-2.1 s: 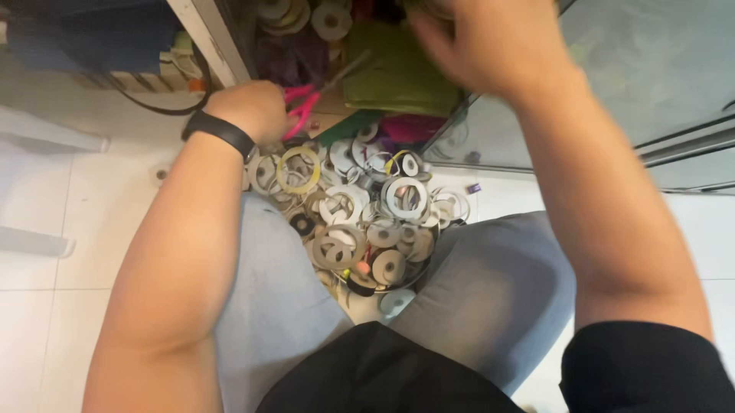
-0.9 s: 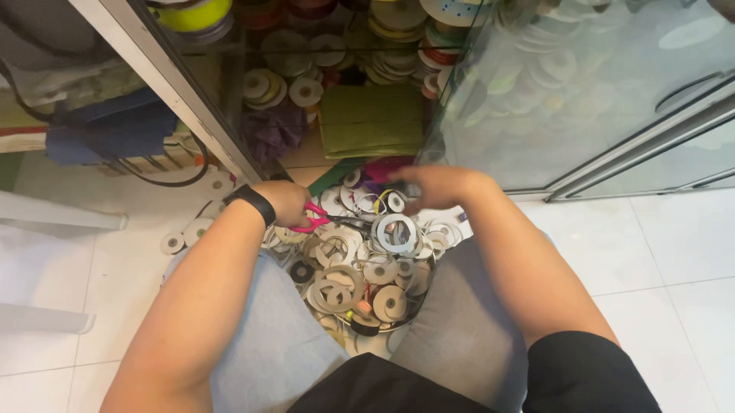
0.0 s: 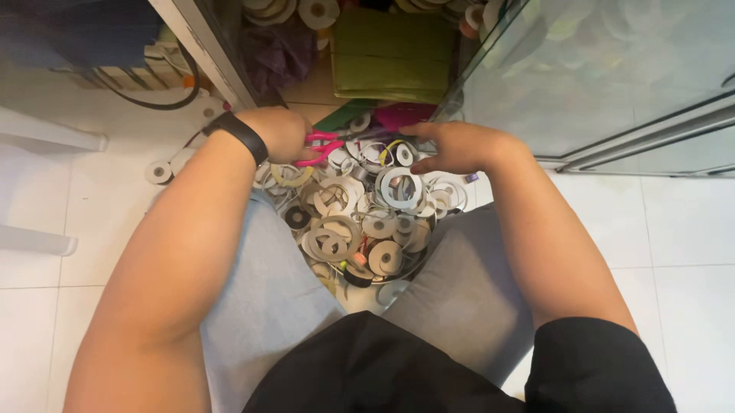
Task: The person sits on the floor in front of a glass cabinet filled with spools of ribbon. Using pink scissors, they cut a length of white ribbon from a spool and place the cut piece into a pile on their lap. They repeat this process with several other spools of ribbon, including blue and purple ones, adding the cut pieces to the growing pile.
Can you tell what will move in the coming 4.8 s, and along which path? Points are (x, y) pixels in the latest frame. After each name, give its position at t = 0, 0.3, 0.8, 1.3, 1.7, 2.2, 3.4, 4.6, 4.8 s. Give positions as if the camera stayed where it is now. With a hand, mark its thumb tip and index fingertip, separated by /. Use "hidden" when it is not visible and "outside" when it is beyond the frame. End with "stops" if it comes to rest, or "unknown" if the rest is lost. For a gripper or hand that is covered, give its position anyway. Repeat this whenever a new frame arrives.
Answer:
pink-handled scissors: (334, 143) (326, 143) (319, 100) (310, 121) (320, 133) (339, 129) (321, 28) (308, 12) outside
wide white spool of purple ribbon: hidden hidden hidden hidden hidden (345, 188) (362, 93) (401, 19) outside
left hand: (316, 165)/(303, 152) (310, 162)/(292, 151) (298, 123)/(283, 122) (299, 138)/(273, 140) (310, 149)/(280, 148) (310, 152)/(299, 146) (343, 88)/(297, 43) (368, 44)/(348, 20) (319, 7)/outside
right hand: (413, 182)/(402, 142) (410, 185)/(400, 145) (388, 207)/(377, 176) (349, 219)/(360, 216) (331, 219)/(324, 201) (350, 194)/(348, 181) (379, 110)/(388, 81) (414, 53)/(437, 3) outside

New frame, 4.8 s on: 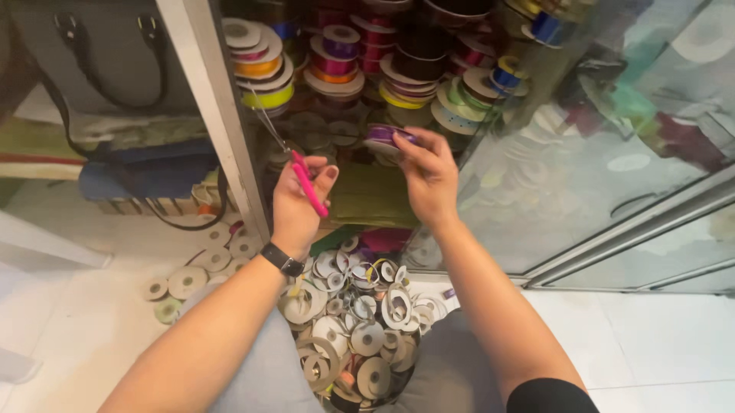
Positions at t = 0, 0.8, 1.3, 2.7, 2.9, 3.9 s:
pink-handled scissors: (294, 161) (275, 161) (277, 161) (112, 294) (163, 260) (358, 284)
wide white spool of purple ribbon: (388, 140) (322, 103) (329, 105) (347, 52) stops
small spool of dark purple ribbon: (340, 41) (330, 38) (335, 91) (358, 39) hidden hidden
left hand: (338, 173)/(326, 168) (320, 176)/(315, 171) (321, 174)/(317, 171) (121, 265)/(115, 256) (194, 252)/(195, 250) (342, 302)/(341, 280)
right hand: (399, 159)/(398, 143) (299, 38)/(336, 10) (318, 121)/(339, 90) (603, 234)/(643, 202) (507, 307)/(483, 249) (393, 287)/(379, 255)

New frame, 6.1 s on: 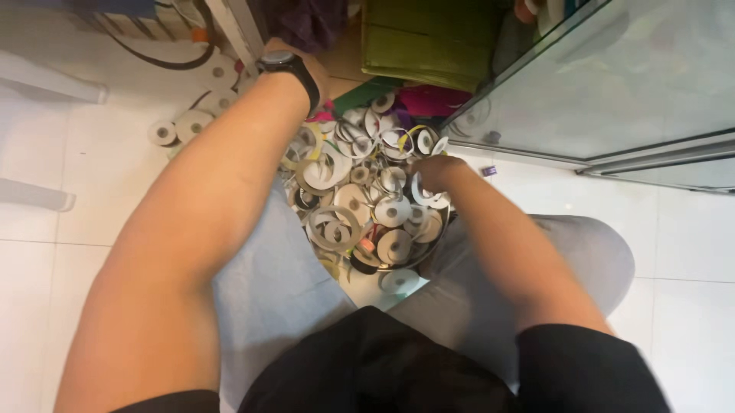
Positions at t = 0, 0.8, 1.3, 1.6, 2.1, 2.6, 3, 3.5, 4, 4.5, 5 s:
pink-handled scissors: (325, 112) (311, 98) (387, 74) (406, 18) outside outside (359, 92) (358, 96) (360, 98) (355, 106) (354, 108)
stacked orange and pale green ribbon spools: hidden (370, 164) (385, 93) (406, 57) (422, 32) outside outside outside outside outside outside
left hand: (309, 103)/(311, 88) (286, 110)/(274, 104) (360, 98)/(370, 67) (385, 71)/(392, 15) (391, 43)/outside (363, 46)/(328, 45) (343, 117)/(327, 96) (338, 121)/(322, 105) (342, 123)/(326, 103) (334, 128)/(318, 108) (340, 134)/(316, 116)
right hand: (418, 194)/(406, 177) (368, 180)/(368, 165) (378, 98)/(384, 78) (418, 60)/(416, 50) (433, 48)/(444, 40) outside outside outside outside outside outside

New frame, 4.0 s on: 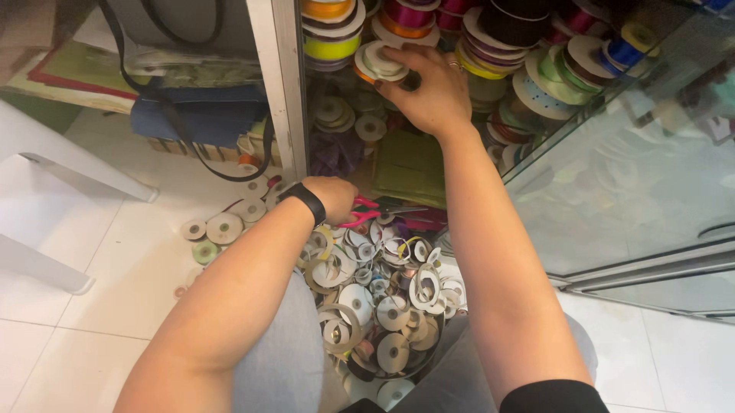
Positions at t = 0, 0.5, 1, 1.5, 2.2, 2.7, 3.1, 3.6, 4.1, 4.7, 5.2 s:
pink-handled scissors: (374, 211) (370, 216) (369, 218) (358, 195) (374, 239) (377, 254) stops
left hand: (360, 227)/(348, 212) (353, 230)/(342, 215) (357, 235)/(339, 221) (335, 208)/(328, 198) (356, 250)/(350, 233) (360, 267)/(350, 249) stops
right hand: (379, 89)/(384, 56) (382, 88)/(389, 51) (413, 88)/(409, 39) (474, 191)/(468, 194) (456, 205)/(447, 202) (440, 244)/(433, 210) (420, 214)/(435, 171) (425, 209)/(419, 203) (427, 178)/(419, 170) stops

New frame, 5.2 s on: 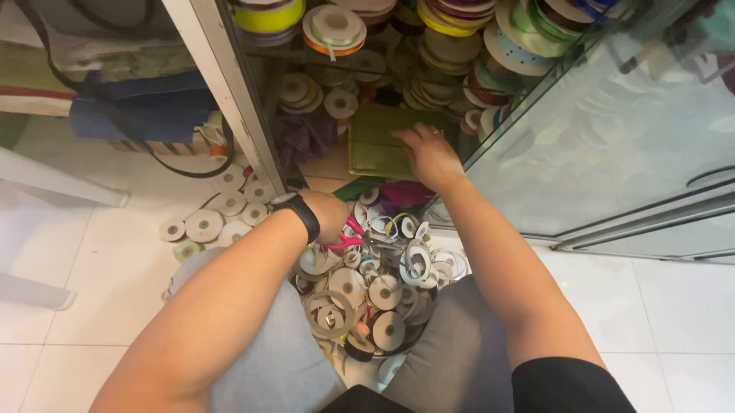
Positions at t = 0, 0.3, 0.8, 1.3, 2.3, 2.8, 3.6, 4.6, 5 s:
pink-handled scissors: (358, 239) (361, 237) (361, 239) (362, 241) (356, 251) (359, 299) hidden hidden hidden
purple cloth: (305, 138) (305, 138) (305, 138) (305, 138) (305, 138) (305, 138) (294, 149) (358, 81) (278, 78)
left hand: (341, 253)/(332, 236) (341, 251)/(331, 235) (342, 252)/(331, 236) (344, 254)/(337, 240) (343, 250)/(345, 239) (361, 243)/(351, 241) (362, 296)/(358, 290) (367, 299)/(366, 292) (369, 302)/(365, 292)
right hand: (405, 151)/(393, 142) (407, 155)/(394, 150) (403, 150)/(401, 144) (407, 178)/(402, 132) (406, 184)/(402, 136) (351, 216)/(339, 208) (293, 171)/(297, 148) (348, 108)/(347, 108) (276, 103)/(266, 81)

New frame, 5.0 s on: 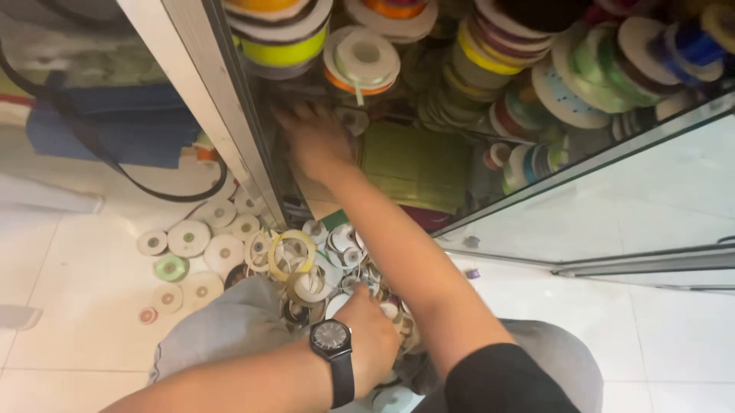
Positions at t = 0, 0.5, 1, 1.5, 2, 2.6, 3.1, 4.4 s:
pink-handled scissors: hidden hidden (361, 375) (360, 387) (353, 387) (365, 386) (376, 385) hidden
purple cloth: (293, 101) (399, 113) (313, 121) (446, 131) (326, 216) (306, 155) (419, 222) (318, 130)
left hand: (386, 367)/(378, 348) (374, 363)/(375, 350) (372, 356)/(367, 351) (366, 375)/(362, 367) (386, 348)/(376, 334) (378, 374)/(384, 352) (384, 369)/(383, 365) (386, 365)/(380, 360)
right hand: (289, 128)/(278, 100) (406, 152)/(390, 123) (324, 156)/(306, 131) (442, 167)/(431, 138) (352, 220)/(350, 205) (328, 143)/(301, 130) (442, 234)/(427, 247) (301, 158)/(273, 141)

